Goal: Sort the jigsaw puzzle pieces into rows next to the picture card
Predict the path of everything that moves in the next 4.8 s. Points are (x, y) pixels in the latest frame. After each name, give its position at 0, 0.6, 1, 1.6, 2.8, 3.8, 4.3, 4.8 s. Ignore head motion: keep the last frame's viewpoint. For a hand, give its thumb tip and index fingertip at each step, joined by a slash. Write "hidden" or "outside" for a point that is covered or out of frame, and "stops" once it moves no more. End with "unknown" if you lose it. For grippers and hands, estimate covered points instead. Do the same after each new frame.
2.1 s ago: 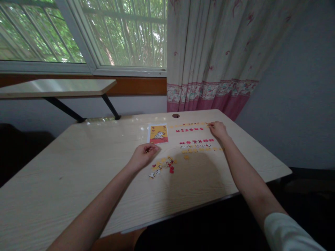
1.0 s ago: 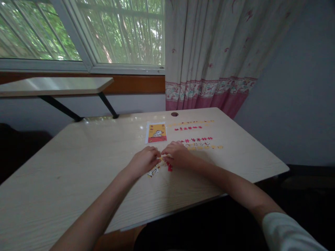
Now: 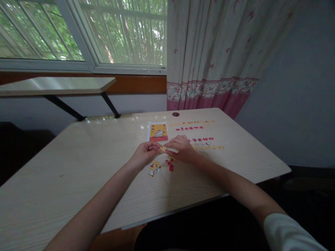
yellow puzzle piece: (163, 149) (184, 127) (185, 126) (192, 151) hidden hidden hidden (192, 156)
red puzzle piece: (169, 163) (169, 163) (169, 163) (169, 163) (168, 151) (166, 149) (167, 149) (183, 134)
left hand: (163, 151)/(161, 150) (167, 164)/(166, 160) (167, 166)/(167, 163) (166, 163)/(166, 162) (166, 153)/(167, 152) (165, 152)/(163, 151) (167, 152)/(162, 152) unknown
right hand: (165, 152)/(165, 148) (186, 131)/(186, 126) (187, 131)/(187, 126) (195, 153)/(195, 150) (170, 152)/(170, 150) (167, 156)/(169, 148) (169, 154)/(170, 149) (184, 138)/(183, 134)

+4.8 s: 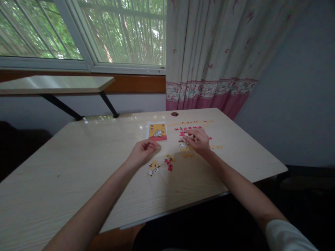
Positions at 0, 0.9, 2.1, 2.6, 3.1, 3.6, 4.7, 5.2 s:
red puzzle piece: (182, 134) (175, 129) (172, 130) stops
red puzzle piece: (170, 169) (170, 169) (170, 169) (171, 165) (168, 157) (167, 153) (187, 130) (208, 125)
right hand: (183, 137)/(182, 133) (177, 132)/(177, 129) (171, 171)/(172, 165) (173, 169)/(172, 167) (169, 158)/(169, 157) (169, 155)/(169, 151) (188, 132)/(188, 129) (208, 126)/(209, 125)

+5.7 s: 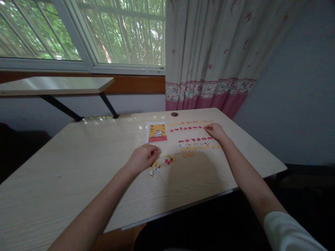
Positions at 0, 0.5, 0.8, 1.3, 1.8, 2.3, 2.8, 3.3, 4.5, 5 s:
right hand: (206, 129)/(205, 129) (202, 128)/(200, 127) (203, 129)/(200, 128) (197, 130)/(196, 128) (192, 132)/(190, 128) (187, 133)/(186, 129) (182, 134)/(181, 131) (176, 135)/(176, 132) (208, 127)/(204, 126) (195, 128)/(190, 127)

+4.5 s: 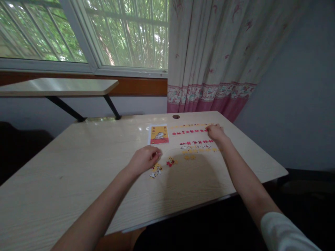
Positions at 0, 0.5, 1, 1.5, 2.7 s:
yellow and dark red puzzle piece: (171, 160) (171, 160) (171, 160) (171, 160) (167, 150)
left hand: (159, 154)/(160, 157) (159, 154)/(159, 157) (158, 154)/(158, 157) (156, 153)/(156, 156) (166, 154)/(166, 156)
right hand: (210, 130)/(206, 129) (196, 131)/(191, 129) (179, 132)/(173, 132) (175, 162)/(174, 155) (169, 153)/(167, 150)

